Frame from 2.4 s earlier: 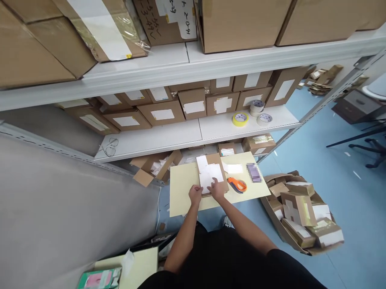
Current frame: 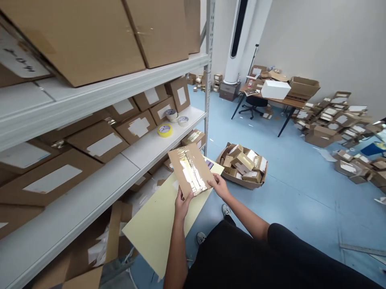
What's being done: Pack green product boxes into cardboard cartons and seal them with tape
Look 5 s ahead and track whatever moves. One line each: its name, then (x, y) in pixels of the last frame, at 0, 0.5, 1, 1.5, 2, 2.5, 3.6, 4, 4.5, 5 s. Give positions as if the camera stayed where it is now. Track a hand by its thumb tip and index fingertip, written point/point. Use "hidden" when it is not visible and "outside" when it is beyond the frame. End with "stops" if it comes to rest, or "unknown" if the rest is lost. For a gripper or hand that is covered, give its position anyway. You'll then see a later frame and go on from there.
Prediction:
taped cardboard carton with white labels: (191, 169) (236, 157) (259, 162) stops
orange and blue tape dispenser: (201, 181) (201, 181) (201, 181) (201, 181) (201, 181) (201, 181) (198, 179) (186, 178) (171, 190) (167, 180)
left hand: (192, 191)/(184, 182) (240, 157)/(236, 152) unknown
right hand: (208, 181)/(208, 175) (258, 158)/(257, 157) (281, 148)/(284, 148) (257, 140)/(257, 135) (204, 156)/(201, 150) (192, 176)/(188, 168) (201, 182)/(200, 180) (189, 185)/(186, 180) (175, 195)/(177, 194) (172, 188)/(172, 184)

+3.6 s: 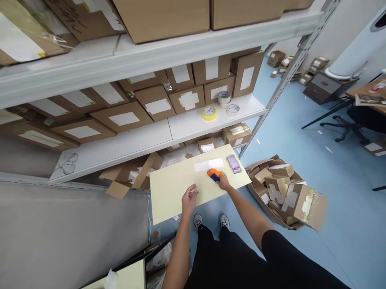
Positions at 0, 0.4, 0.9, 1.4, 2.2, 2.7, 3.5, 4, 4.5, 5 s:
orange and blue tape dispenser: (214, 175) (198, 171) (174, 177) (176, 166) (181, 154) (184, 150) (185, 149) (195, 140) (189, 124) (191, 125)
left hand: (197, 189)/(196, 185) (174, 177)/(177, 171) (153, 195)/(160, 189) (160, 177)/(166, 177) (154, 151)/(161, 151) (160, 147)/(167, 144) (160, 143)/(166, 142) (165, 144)/(143, 128) (161, 152)/(150, 137) (163, 166)/(161, 155)
right hand: (215, 179)/(216, 177) (195, 181)/(196, 173) (174, 185)/(178, 184) (176, 175)/(180, 171) (187, 163)/(188, 153) (189, 159)/(189, 150) (191, 158)/(190, 149) (197, 146)/(197, 139) (193, 128)/(189, 123) (188, 138)/(183, 128)

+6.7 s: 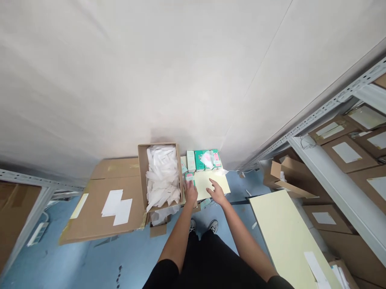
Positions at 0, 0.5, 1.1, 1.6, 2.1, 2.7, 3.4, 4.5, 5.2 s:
green and pink product box: (189, 179) (197, 188) (223, 180) (287, 204) (310, 237) (295, 227) (296, 226) (299, 236) (296, 230)
mint green tumbler: hidden hidden hidden hidden hidden hidden hidden (301, 236) (326, 235)
right hand: (207, 189)/(207, 179) (199, 192)/(198, 189) (225, 188)/(225, 183) (296, 219)/(292, 215) (321, 250)/(312, 245) (301, 233)/(302, 226) (291, 229)/(305, 227) (297, 239)/(301, 236) (329, 241)/(341, 246)

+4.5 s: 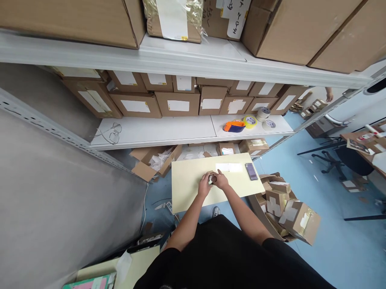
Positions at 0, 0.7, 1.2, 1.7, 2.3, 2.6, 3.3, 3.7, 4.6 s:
mint green tumbler: (212, 179) (211, 175) (225, 167) (228, 167) (243, 163) (247, 161) (240, 164) (234, 168) (214, 174)
left hand: (211, 187)/(211, 173) (208, 186)/(206, 173) (208, 187)/(203, 172) (227, 172)/(219, 155) (248, 155)/(230, 141) (256, 156)/(237, 140) (247, 161)/(231, 147) (242, 164)/(227, 147) (214, 172)/(213, 165)
right hand: (213, 183)/(212, 178) (215, 176)/(217, 168) (227, 164)/(232, 156) (231, 162)/(236, 155) (252, 174)/(248, 153) (251, 174)/(257, 153) (243, 180)/(244, 157) (236, 182)/(238, 159) (215, 180)/(212, 180)

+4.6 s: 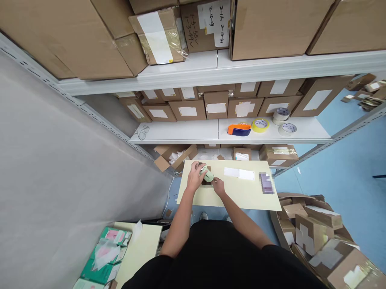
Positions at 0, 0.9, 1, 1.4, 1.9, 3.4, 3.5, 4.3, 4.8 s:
orange and blue tape dispenser: (239, 129) (239, 129) (239, 129) (239, 129) (239, 129) (239, 129) (239, 129) (234, 129) (221, 132)
green and pink product box: (207, 180) (207, 181) (207, 180) (207, 181) (207, 183) (187, 163) stops
mint green tumbler: (207, 173) (208, 182) (208, 182) hidden hidden hidden hidden hidden hidden
left hand: (205, 171)/(206, 165) (201, 176)/(201, 176) (202, 177)/(203, 178) (207, 181)/(205, 176) (208, 188)/(207, 181) (186, 163)/(184, 158) unknown
right hand: (213, 181)/(210, 181) (214, 180)/(213, 182) (213, 181)/(211, 180) (211, 188)/(209, 180) (210, 187)/(209, 182) (184, 163)/(184, 161) (185, 165)/(187, 162) (238, 132)/(238, 128) (222, 138)/(223, 133)

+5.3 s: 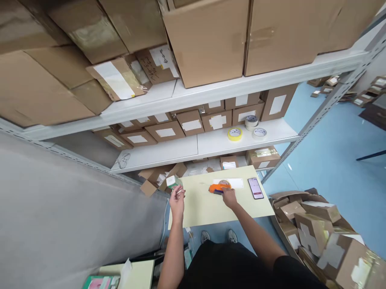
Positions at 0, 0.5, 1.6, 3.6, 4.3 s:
orange and blue tape dispenser: (220, 188) (242, 202) (245, 206) stops
left hand: (183, 190)/(181, 186) (195, 207)/(193, 203) outside unknown
right hand: (222, 194)/(220, 190) (244, 208)/(242, 200) outside unknown

